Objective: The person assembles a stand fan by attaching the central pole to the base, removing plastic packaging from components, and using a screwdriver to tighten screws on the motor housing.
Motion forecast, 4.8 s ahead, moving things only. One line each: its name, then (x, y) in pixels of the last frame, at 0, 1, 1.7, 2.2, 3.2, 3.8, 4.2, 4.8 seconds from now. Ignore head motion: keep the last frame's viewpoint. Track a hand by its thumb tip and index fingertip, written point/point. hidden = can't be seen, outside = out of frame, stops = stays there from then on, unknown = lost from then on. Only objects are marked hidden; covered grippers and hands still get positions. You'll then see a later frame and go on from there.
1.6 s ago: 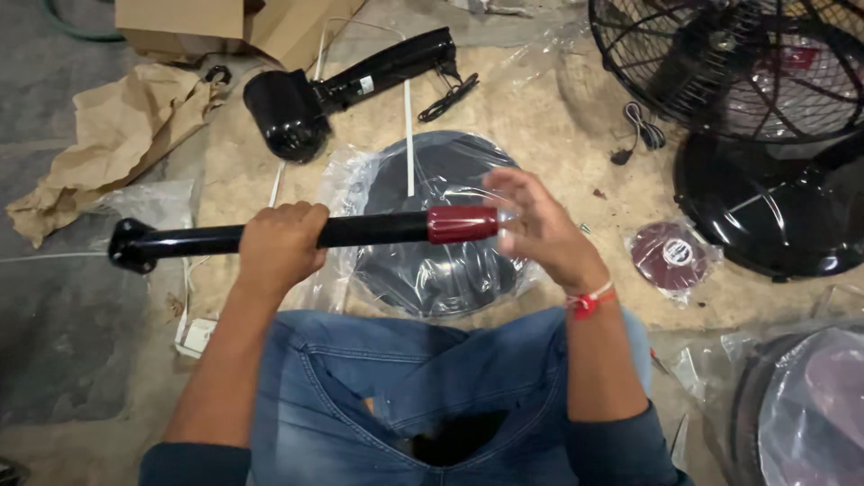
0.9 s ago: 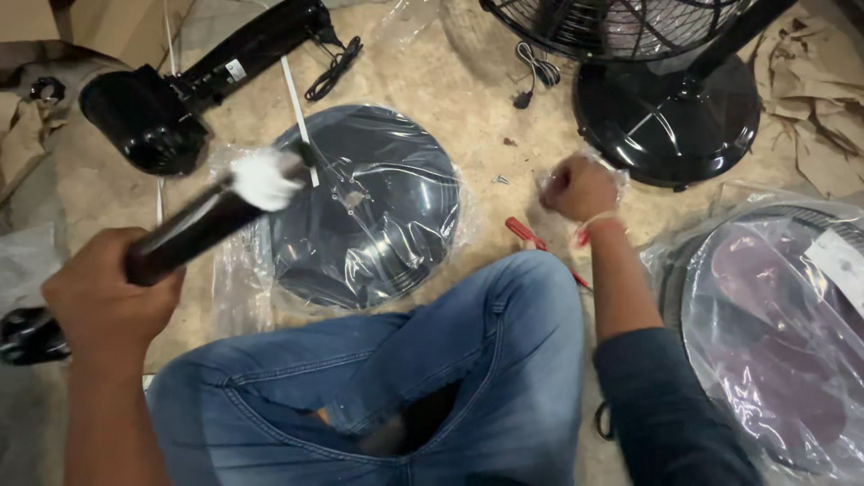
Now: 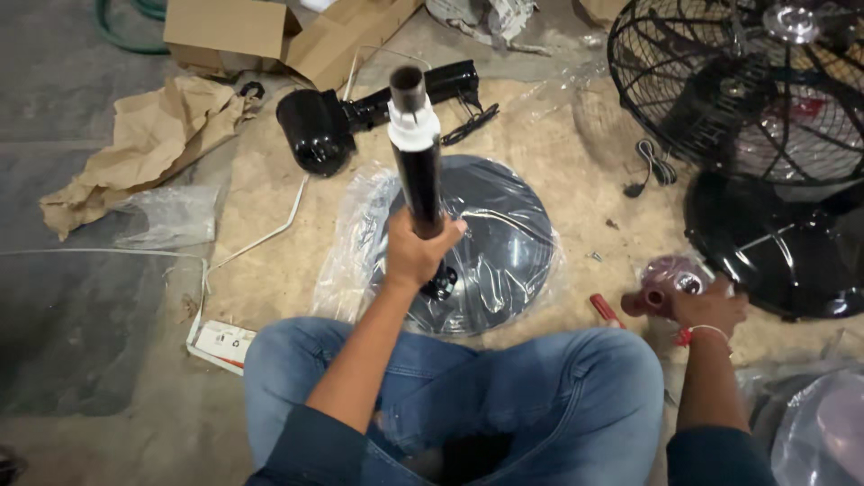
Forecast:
black fan pole: (424, 196) (455, 159) (458, 163) (464, 176) (459, 168) (447, 182) stops
dark red round cover: (674, 282) (684, 281) (696, 288) (695, 301) (696, 307) (632, 268) (484, 309) (443, 278)
small clear plastic bag: (675, 279) (683, 273) (694, 281) (693, 294) (697, 300) (628, 250) (483, 297) (427, 266)
left hand: (463, 224)/(444, 225) (478, 214)/(461, 203) (472, 209)/(457, 191) (475, 211)/(456, 190) (475, 196)/(447, 178) (469, 275)/(456, 245) (443, 291)/(450, 298) (425, 278)/(451, 291)
right hand: (666, 289)/(723, 277) (661, 307)/(716, 287) (677, 305)/(750, 304) (683, 310)/(775, 321) (754, 308)/(746, 316) (727, 292)/(730, 287) (554, 294)/(553, 289) (537, 318)/(518, 317)

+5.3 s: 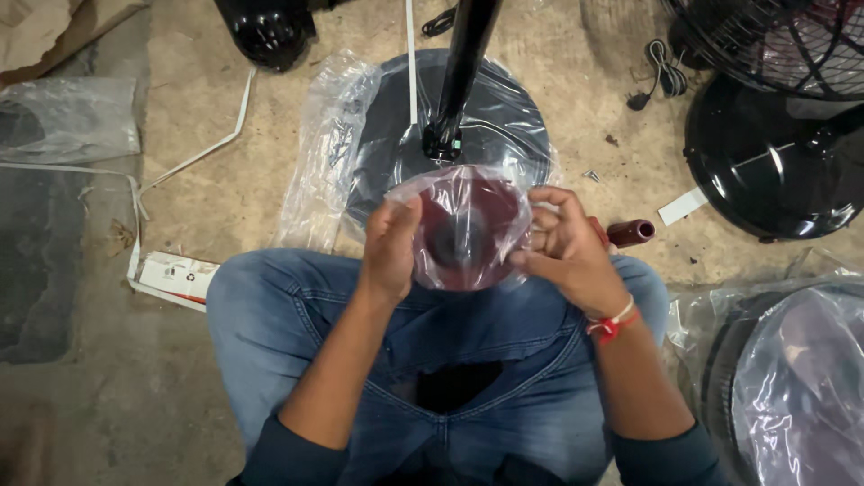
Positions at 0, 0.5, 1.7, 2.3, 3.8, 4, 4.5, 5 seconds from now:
dark red round cover: (464, 231) (470, 241) (505, 246) (482, 257) (485, 240) (495, 238) (489, 235) (484, 250)
small clear plastic bag: (463, 227) (472, 237) (506, 243) (483, 247) (484, 234) (494, 234) (485, 238) (483, 247)
left hand: (415, 198)/(430, 194) (408, 196)/(412, 191) (462, 242)/(460, 185) (460, 245)/(462, 203) (465, 244)/(459, 235) (470, 247)/(466, 241) (484, 247)/(464, 222) (485, 251)/(470, 219)
right hand: (520, 258)/(530, 198) (525, 245)/(531, 199) (537, 238)/(551, 226) (528, 244)/(531, 235) (488, 266)/(494, 235) (499, 252)/(502, 250) (506, 245)/(505, 245) (500, 252)/(500, 239)

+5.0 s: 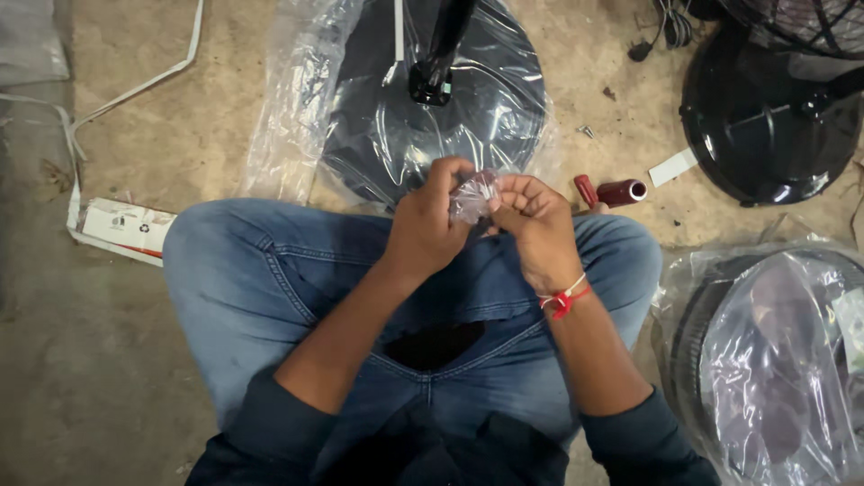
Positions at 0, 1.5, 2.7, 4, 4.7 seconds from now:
dark red round cover: (475, 201) (457, 230) (458, 269) stops
small clear plastic bag: (475, 197) (451, 226) (458, 262) (471, 260) (471, 260)
left hand: (478, 203)/(462, 166) (458, 190)/(464, 171) (467, 209)/(466, 188) (492, 208)/(478, 216) (491, 203)/(473, 209)
right hand: (492, 203)/(493, 188) (470, 206)/(481, 192) (503, 244)/(481, 235) (493, 275)/(504, 262) (495, 271)/(500, 255)

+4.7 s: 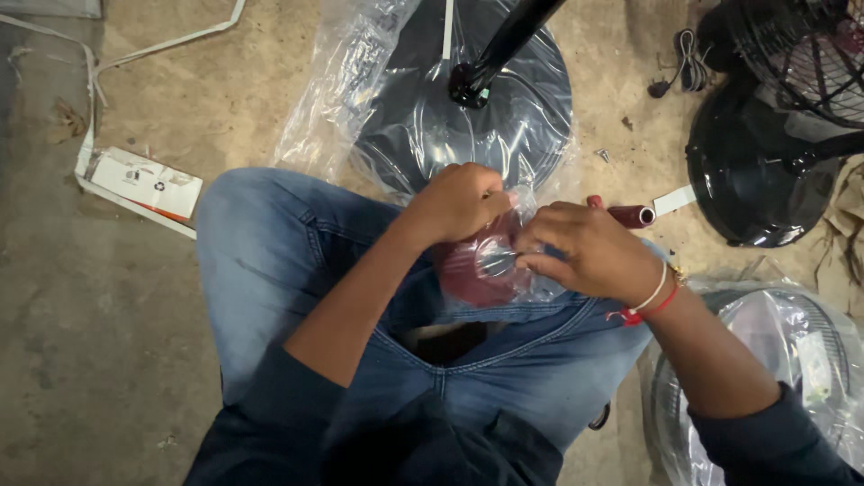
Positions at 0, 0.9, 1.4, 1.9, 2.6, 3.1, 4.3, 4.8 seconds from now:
small clear plastic bag: (491, 254) (490, 245) (490, 243) (490, 244) (489, 244) (489, 274) (549, 243) (547, 247)
left hand: (515, 202)/(493, 207) (517, 209)/(493, 207) (517, 209)/(491, 208) (518, 211)/(493, 207) (519, 210)/(496, 208) (517, 229)/(488, 233) (537, 295)/(527, 263) (528, 270)/(516, 259)
right hand: (520, 266)/(526, 251) (515, 263)/(519, 242) (513, 257)/(514, 250) (504, 261)/(504, 251) (503, 270)/(498, 263) (544, 296)/(543, 292) (573, 284)/(584, 252) (549, 262)/(572, 204)

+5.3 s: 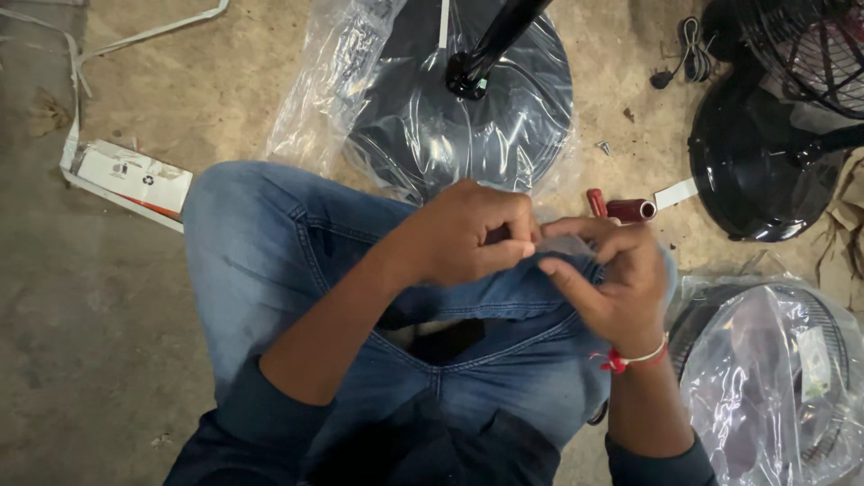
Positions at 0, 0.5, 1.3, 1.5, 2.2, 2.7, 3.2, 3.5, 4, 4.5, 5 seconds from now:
dark red round cover: hidden hidden hidden hidden (532, 267) (537, 292) (546, 282) (554, 292) (546, 263) (745, 207) outside
small clear plastic bag: (558, 246) (541, 238) (526, 259) (534, 250) (518, 287) (547, 298) (551, 301) (552, 294) (531, 273) (554, 218) (554, 228)
left hand: (526, 251)/(518, 242) (524, 255)/(513, 243) (518, 272)/(510, 231) (507, 265)/(508, 233) (519, 295)/(504, 276) (534, 331)/(534, 285) (520, 294)/(522, 271) (526, 301)/(526, 281) (508, 296)/(534, 204) (489, 248)/(525, 203) (489, 257)/(525, 211)
right hand: (548, 266)/(593, 252) (536, 252)/(552, 226) (541, 267)/(546, 261) (561, 263)/(563, 257) (551, 283)/(563, 291) (561, 309)/(576, 320) (563, 350)/(556, 340) (555, 324)/(567, 295) (587, 265)/(599, 255) (759, 241)/(786, 243) outside

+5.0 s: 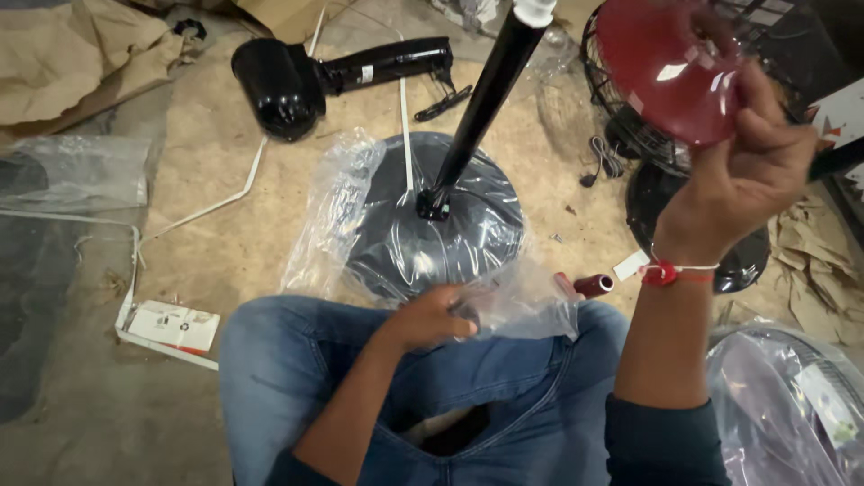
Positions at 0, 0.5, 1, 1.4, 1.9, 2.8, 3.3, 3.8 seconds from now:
black fan pole: (487, 97) (487, 97) (487, 97) (487, 97) (487, 97) (466, 113) (450, 119) (437, 130)
dark red round cover: (671, 65) (582, 214) (596, 243) (612, 232) stops
small clear plastic bag: (520, 302) (503, 314) (558, 261) (541, 277) (533, 291) stops
small metal screw: (555, 239) (555, 239) (555, 239) (555, 239) (536, 211) (498, 154) (462, 188) (457, 186)
left hand: (473, 330)/(493, 293) (473, 305)/(479, 259) (520, 275)/(527, 251) (502, 289)/(514, 267) (474, 276)/(471, 257) (467, 150)/(455, 89) (466, 139)/(449, 97) (459, 118)/(441, 120)
right hand: (713, 109)/(734, 129) (623, 224)/(621, 222) (620, 259)/(630, 255) (623, 237)/(633, 233) (543, 232)/(547, 236) (500, 156)/(502, 152) (466, 190)/(466, 187) (461, 190)/(464, 187)

